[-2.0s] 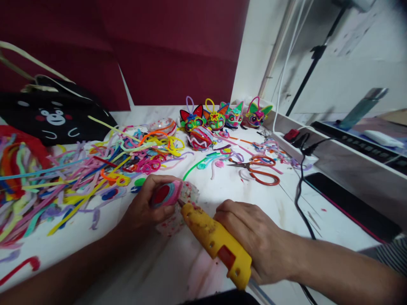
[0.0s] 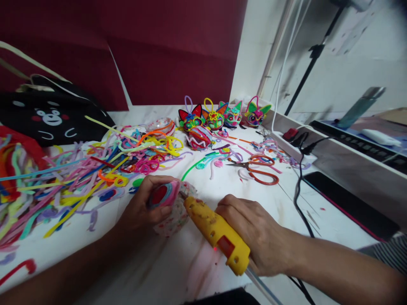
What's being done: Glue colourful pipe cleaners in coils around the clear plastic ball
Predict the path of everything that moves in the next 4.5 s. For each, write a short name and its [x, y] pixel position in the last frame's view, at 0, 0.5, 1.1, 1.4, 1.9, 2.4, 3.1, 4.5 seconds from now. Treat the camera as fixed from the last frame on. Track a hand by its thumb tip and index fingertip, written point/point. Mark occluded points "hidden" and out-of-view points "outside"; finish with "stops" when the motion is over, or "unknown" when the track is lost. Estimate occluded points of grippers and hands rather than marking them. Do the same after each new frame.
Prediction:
yellow hot glue gun: [217, 230] [218, 236] [216, 246] [218, 229] [218, 235] stops
right hand: [221, 241]/[215, 231] [222, 244]/[215, 234] [221, 256]/[214, 242] [222, 238]/[216, 229] [221, 244]/[214, 233] stops

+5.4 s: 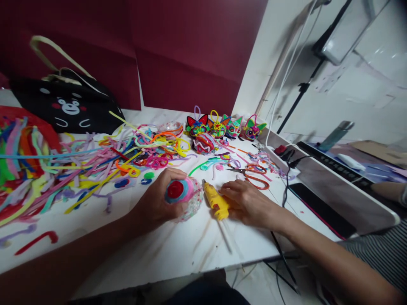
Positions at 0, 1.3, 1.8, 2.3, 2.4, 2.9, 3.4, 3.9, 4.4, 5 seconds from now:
clear plastic ball with coloured coils: [184, 197] [187, 206] [188, 210] [187, 210] [186, 210] [186, 210] [179, 207] stops
left hand: [185, 200]/[185, 182] [187, 216]/[192, 192] [185, 221]/[192, 196] [185, 223]/[194, 196] [186, 223]/[195, 195] [189, 239]/[195, 196] [177, 225]/[192, 191] [185, 216]/[192, 194] [177, 217]/[189, 189] [182, 217]/[188, 196]
right hand: [227, 210]/[217, 197] [195, 196]/[201, 197] [202, 202]/[201, 207] [205, 209]/[200, 212] [205, 209]/[199, 210] [202, 205]/[200, 208] [202, 207]/[198, 211] [197, 211]/[197, 210] [201, 203]/[200, 207] [203, 203]/[203, 207]

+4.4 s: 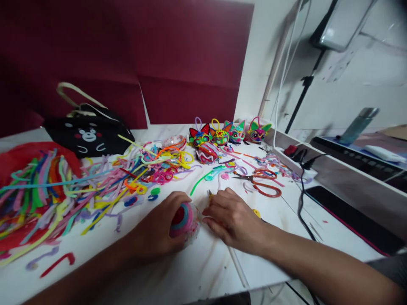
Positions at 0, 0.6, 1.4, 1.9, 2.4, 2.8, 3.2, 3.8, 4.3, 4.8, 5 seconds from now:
yellow hot glue gun: [225, 213] [225, 213] [220, 218] [220, 214] [220, 233] [220, 242] [220, 248] [222, 249] [222, 251] [222, 246] [222, 250]
clear plastic ball with coloured coils: [184, 223] [184, 221] [183, 223] [185, 221] [180, 209] stops
left hand: [184, 233]/[193, 203] [188, 233]/[192, 210] [178, 238]/[192, 208] [181, 231]/[189, 198] [181, 208]/[182, 182] [183, 210]/[178, 174] [182, 213]/[178, 175] [183, 215]/[179, 176] [184, 218]/[178, 179] stops
right hand: [205, 219]/[206, 222] [208, 218]/[208, 221] [234, 232]/[219, 209] [231, 227]/[225, 217] [233, 248]/[220, 225] [225, 265]/[216, 234] [225, 265]/[214, 243] [228, 266]/[217, 246] [229, 271]/[218, 251] [233, 273]/[220, 246] [234, 278]/[220, 250]

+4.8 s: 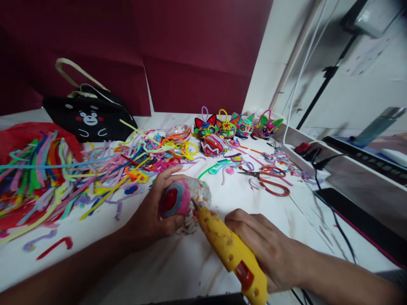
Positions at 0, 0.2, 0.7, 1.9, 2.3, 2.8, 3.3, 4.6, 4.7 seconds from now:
yellow hot glue gun: [233, 251] [233, 255] [234, 257] [237, 249] [234, 250] [234, 253] [230, 223] [229, 230] [229, 230]
clear plastic ball with coloured coils: [186, 202] [185, 202] [185, 202] [187, 203] [186, 204] [186, 205] [186, 207] [189, 212] [188, 212]
left hand: [186, 215]/[180, 170] [186, 213]/[179, 169] [185, 214]/[180, 170] [189, 210]/[185, 168] [190, 210]/[186, 168] [187, 212]/[185, 172] [185, 216]/[187, 172] [196, 221]/[192, 203] [196, 221]/[192, 204]
right hand: [242, 280]/[225, 245] [243, 286]/[225, 249] [244, 288]/[222, 252] [236, 272]/[232, 255] [234, 274]/[227, 252] [232, 271]/[228, 256] [234, 235]/[231, 227] [204, 227]/[203, 222] [199, 224]/[201, 219]

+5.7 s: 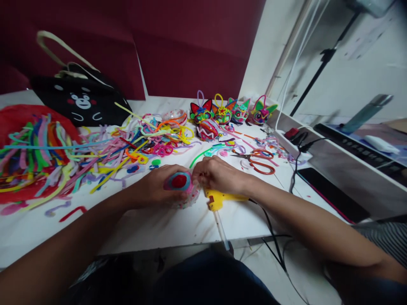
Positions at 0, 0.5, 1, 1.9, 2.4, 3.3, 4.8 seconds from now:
hot pink pipe cleaner: [164, 149] [164, 149] [164, 149] [162, 145] [191, 142] [189, 144] [185, 148]
left hand: [188, 194]/[190, 178] [161, 150]/[163, 159] [136, 142]/[138, 139] [160, 142]/[157, 138] [188, 139]/[186, 139] [185, 138]/[179, 143] [162, 146]/[160, 139]
right hand: [198, 179]/[196, 184] [227, 198]/[220, 190] [238, 194]/[223, 185] [231, 166]/[223, 168] [194, 144]/[196, 140] [190, 145]/[202, 146] [202, 157]/[200, 154]

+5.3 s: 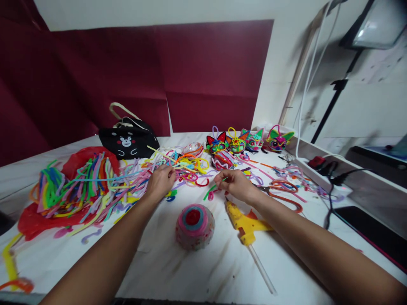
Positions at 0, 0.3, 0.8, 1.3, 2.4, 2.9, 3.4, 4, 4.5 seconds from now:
orange pipe cleaner: [186, 156] [186, 154] [183, 141] [210, 164] [207, 167] [210, 171] [216, 185] [217, 179] [211, 169]
yellow pipe cleaner: [202, 165] [202, 165] [198, 156] [213, 185] [227, 185] [227, 187] [223, 192] [225, 184] [229, 179]
left hand: [177, 173]/[175, 170] [179, 162]/[175, 157] [169, 141]/[171, 143] [197, 161]/[198, 164] [187, 163]/[187, 167] [194, 165]/[196, 160] unknown
right hand: [218, 186]/[215, 184] [218, 179]/[216, 179] [220, 175]/[216, 173] [215, 178]/[214, 179] [221, 169]/[224, 178] [219, 174]/[222, 180] [220, 181]/[220, 187] [223, 175]/[223, 181] [225, 168]/[223, 175]

